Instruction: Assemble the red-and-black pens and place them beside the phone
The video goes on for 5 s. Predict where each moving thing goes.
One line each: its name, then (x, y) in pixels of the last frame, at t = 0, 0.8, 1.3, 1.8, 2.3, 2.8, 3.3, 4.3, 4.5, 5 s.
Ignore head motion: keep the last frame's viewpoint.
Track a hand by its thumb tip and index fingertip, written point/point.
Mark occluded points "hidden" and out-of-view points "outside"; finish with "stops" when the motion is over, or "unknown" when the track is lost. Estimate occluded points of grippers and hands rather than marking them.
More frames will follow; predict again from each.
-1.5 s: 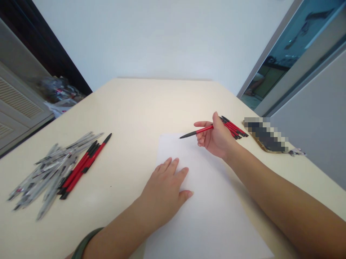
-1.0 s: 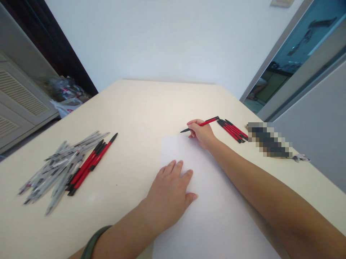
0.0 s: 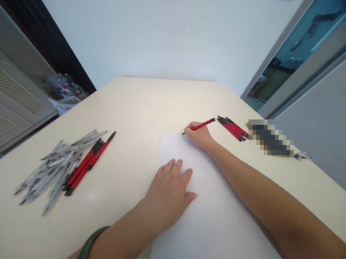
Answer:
red-and-black pen: (199, 127) (207, 124) (194, 166) (207, 183) (206, 183) (204, 183) (200, 175) (187, 148) (203, 131) (232, 123)
left hand: (195, 192)/(192, 171) (195, 195)/(193, 171) (186, 169)/(195, 168) (221, 233)/(221, 190) (214, 220)/(214, 187) (207, 218)/(210, 185) (217, 218)/(208, 176) (198, 183)/(189, 151) (197, 182)/(190, 156) (196, 182)/(192, 164)
right hand: (189, 131)/(188, 133) (194, 121)/(192, 122) (195, 162)/(187, 152) (194, 169)/(191, 169) (193, 168)/(191, 169) (195, 175)/(188, 169) (197, 166)/(190, 145) (193, 157)/(195, 160) (209, 140)/(208, 143) (238, 131)/(236, 132)

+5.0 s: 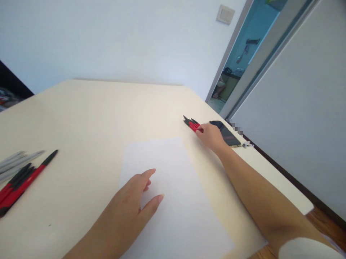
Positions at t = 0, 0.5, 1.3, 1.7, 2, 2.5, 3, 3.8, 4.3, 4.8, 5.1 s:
red pen barrel with black clip: (23, 189) (23, 189) (23, 189) (23, 189) (23, 189) (23, 189) (14, 183) (141, 194) (138, 199) (140, 207) (142, 212)
black pen tip cone: (50, 158) (50, 158) (50, 158) (50, 158) (50, 158) (50, 158) (46, 162) (133, 154) (122, 165) (122, 172) (128, 177)
left hand: (157, 193)/(154, 174) (158, 193)/(154, 174) (152, 186)/(151, 171) (89, 161)/(91, 156) (26, 172)/(32, 172) (37, 178)/(27, 179) (36, 180)/(33, 181) (136, 168)/(141, 165) (125, 165)/(130, 163) (115, 163)/(127, 160) (122, 164)/(130, 170)
right hand: (199, 131)/(199, 133) (196, 134)/(199, 133) (197, 133)/(198, 130) (193, 131)/(198, 123) (176, 144)/(175, 142) (166, 161)/(165, 159) (166, 162)/(166, 160) (144, 199)/(145, 205) (145, 204)/(149, 210) (149, 208)/(149, 217) (149, 219)/(157, 219)

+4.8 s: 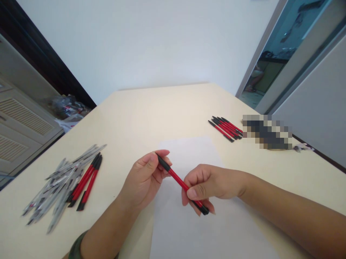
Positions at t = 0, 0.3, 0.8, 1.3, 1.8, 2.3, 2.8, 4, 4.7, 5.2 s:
red pen barrel with black clip: (188, 191) (188, 196) (187, 192) (189, 193) (188, 193) (189, 194) (190, 191) (191, 198) (193, 201) (196, 208)
black pen tip cone: (163, 163) (168, 168) (165, 166) (165, 163) (166, 162) (168, 162) (167, 162) (169, 163) (171, 162) (151, 150)
left hand: (158, 155)/(167, 153) (164, 156)/(170, 162) (159, 155)/(166, 160) (160, 154)/(167, 158) (163, 155)/(168, 160) (163, 155)/(170, 156) (165, 156)/(170, 162) (168, 158)/(170, 164) (172, 160)/(174, 161) (151, 148)/(154, 149)
right hand: (188, 197)/(188, 206) (188, 207)/(194, 210) (184, 195)/(188, 194) (182, 179)/(177, 191) (182, 179)/(180, 192) (182, 190)/(186, 188) (182, 175)/(175, 189) (180, 181)/(180, 183) (181, 177)/(182, 180) (180, 182)/(182, 189)

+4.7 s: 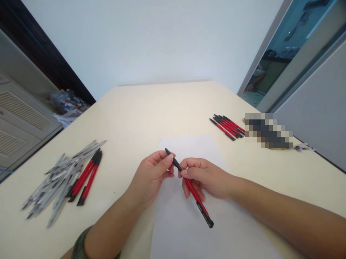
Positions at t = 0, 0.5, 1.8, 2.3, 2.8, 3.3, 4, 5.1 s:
red pen barrel with black clip: (197, 199) (198, 205) (195, 195) (196, 201) (204, 169) (203, 167) (192, 191) (186, 185)
black pen tip cone: (173, 159) (152, 147) hidden (167, 151) (167, 151) (167, 154) (166, 158) (166, 158)
small metal spring: hidden (172, 166) (178, 157) (166, 154) (181, 156) (179, 156) stops
thin ink refill: hidden (178, 174) (181, 164) (178, 170) (195, 142) (195, 141) (192, 148) (191, 159)
left hand: (173, 157)/(176, 158) (152, 144)/(155, 146) (171, 154)/(171, 156) (170, 155)/(168, 161) (183, 159)/(178, 168) (184, 156)/(180, 166) (197, 184)/(194, 196) (192, 179)/(188, 189)
right hand: (182, 174)/(183, 178) (182, 179)/(183, 186) (183, 168)/(184, 174) (181, 176)/(182, 183) (197, 147)/(196, 151) (196, 147)/(196, 151) (192, 148)/(192, 154) (184, 166)/(192, 174)

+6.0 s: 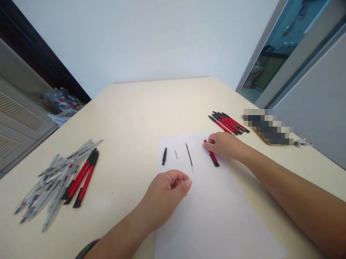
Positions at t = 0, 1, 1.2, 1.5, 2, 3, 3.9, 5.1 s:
red pen barrel with black clip: (211, 153) (211, 152) (211, 152) (211, 152) (211, 153) (185, 178) (184, 176) (188, 179)
thin ink refill: (190, 157) (190, 157) (190, 157) (190, 157) (190, 157) (190, 157) (190, 151) (191, 134)
right hand: (206, 144)/(213, 149) (211, 136)/(218, 143) (211, 136)/(218, 143) (211, 135)/(217, 142) (205, 145)/(214, 149) (182, 172)/(187, 180) (194, 154)/(195, 153) (191, 137)/(195, 135)

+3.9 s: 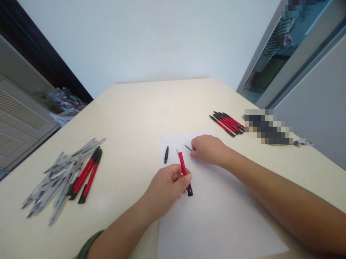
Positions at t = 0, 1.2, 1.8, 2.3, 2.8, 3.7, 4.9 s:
red pen barrel with black clip: (185, 173) (189, 177) stops
small metal spring: (177, 152) (177, 152) (177, 152) (178, 153) (184, 139) (190, 125) (187, 133)
thin ink refill: (191, 150) (192, 132) (187, 150) stops
left hand: (192, 175)/(192, 178) (194, 179)/(196, 185) (194, 179)/(196, 184) (194, 180)/(194, 187) (194, 181)/(196, 185) (194, 180)/(197, 185) (195, 179)/(197, 182)
right hand: (195, 152)/(196, 152) (193, 135)/(197, 133) (189, 142)/(189, 147) (180, 152)/(184, 153) (187, 140)/(189, 144) (191, 123)/(193, 131) (189, 127)/(191, 134)

